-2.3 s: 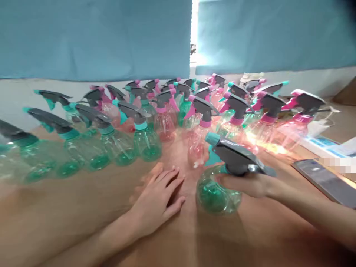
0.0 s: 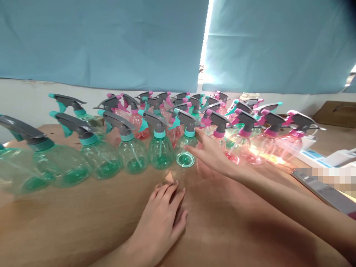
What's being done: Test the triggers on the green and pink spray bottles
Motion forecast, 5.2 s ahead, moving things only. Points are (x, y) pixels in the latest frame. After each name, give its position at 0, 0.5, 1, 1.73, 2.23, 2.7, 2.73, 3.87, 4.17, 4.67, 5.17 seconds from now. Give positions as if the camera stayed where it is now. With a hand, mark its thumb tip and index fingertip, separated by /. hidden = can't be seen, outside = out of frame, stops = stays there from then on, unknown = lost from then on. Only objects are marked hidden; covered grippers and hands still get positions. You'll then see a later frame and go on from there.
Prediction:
light pink spray bottle: (217, 139) (217, 139) (215, 144) (228, 182) (279, 219) (256, 204) (297, 211) (261, 182) (256, 182) stops
left hand: (182, 209)/(186, 192) (186, 205)/(187, 189) (204, 195)/(207, 184) (224, 206)/(207, 168) (267, 246)/(247, 185) (259, 244)/(241, 187) (252, 240)/(237, 187) (210, 204)/(210, 181) stops
right hand: (184, 146)/(190, 129) (229, 152)/(225, 146) (215, 146)/(219, 130) (234, 190)/(228, 169) (280, 213)/(253, 170) unknown

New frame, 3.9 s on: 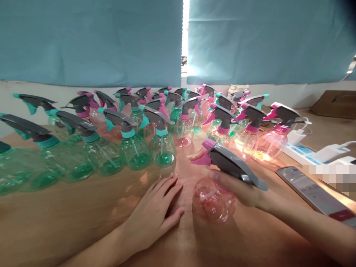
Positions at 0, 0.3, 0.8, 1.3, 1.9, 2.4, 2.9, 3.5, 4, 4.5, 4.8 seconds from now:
right hand: (203, 171)/(194, 165) (205, 167)/(200, 168) (204, 169)/(195, 157) (203, 169)/(194, 157) (205, 172)/(193, 153) (205, 171)/(193, 149) (211, 177)/(189, 148) (216, 182)/(206, 181) (216, 179)/(225, 186) (213, 177)/(199, 171) (213, 178)/(194, 153)

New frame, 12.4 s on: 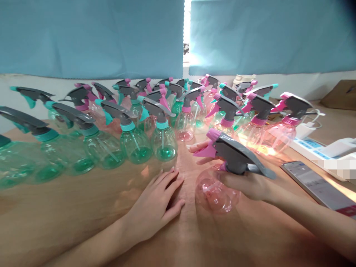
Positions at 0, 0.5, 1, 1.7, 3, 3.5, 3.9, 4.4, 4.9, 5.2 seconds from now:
light pink spray bottle: (220, 182) (221, 183) (221, 183) (219, 183) (192, 138) stops
darker pink spray bottle: (225, 130) (225, 130) (225, 130) (225, 130) (225, 130) (225, 130) (225, 130) (225, 130) (224, 136) (230, 140)
left hand: (182, 201)/(186, 179) (182, 200)/(186, 179) (182, 201)/(184, 179) (181, 199)/(183, 178) (165, 208)/(172, 188) (166, 208)/(172, 187) (165, 207)/(172, 187) (166, 205)/(173, 186) (190, 198)/(199, 186) (204, 190)/(213, 180)
right hand: (216, 171)/(191, 145) (215, 173)/(212, 168) (218, 174)/(219, 173) (207, 166)/(212, 157) (187, 135)/(195, 126) (187, 135)/(195, 124) (187, 135)/(194, 123) (235, 144)/(236, 138) (215, 130)/(224, 118) (217, 136)/(225, 127)

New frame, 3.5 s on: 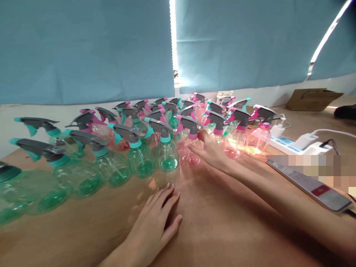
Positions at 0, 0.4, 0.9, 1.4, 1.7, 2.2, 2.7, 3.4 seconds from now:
darker pink spray bottle: (217, 139) (217, 139) (217, 139) (218, 142) (222, 145) (253, 196) (266, 212) (210, 196)
left hand: (178, 215)/(180, 195) (177, 215)/(180, 195) (177, 213)/(181, 193) (199, 202)/(205, 189) (210, 192)/(216, 182) (248, 220)/(228, 172) (269, 246)/(241, 190) (179, 219)/(178, 192)
right hand: (188, 145)/(193, 135) (188, 145)/(193, 134) (228, 148)/(228, 143) (211, 138)/(215, 128) (213, 143)/(218, 135) (235, 201)/(243, 184) (240, 190)/(238, 178) (208, 181)/(203, 177)

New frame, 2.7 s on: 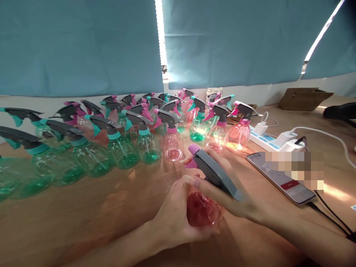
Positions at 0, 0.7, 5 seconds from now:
darker pink spray bottle: (205, 199) (162, 185) hidden
left hand: (221, 232)/(208, 183) (152, 208)/(154, 185) (153, 207)/(156, 188)
right hand: (189, 180)/(193, 169) (172, 172)/(166, 168) unknown

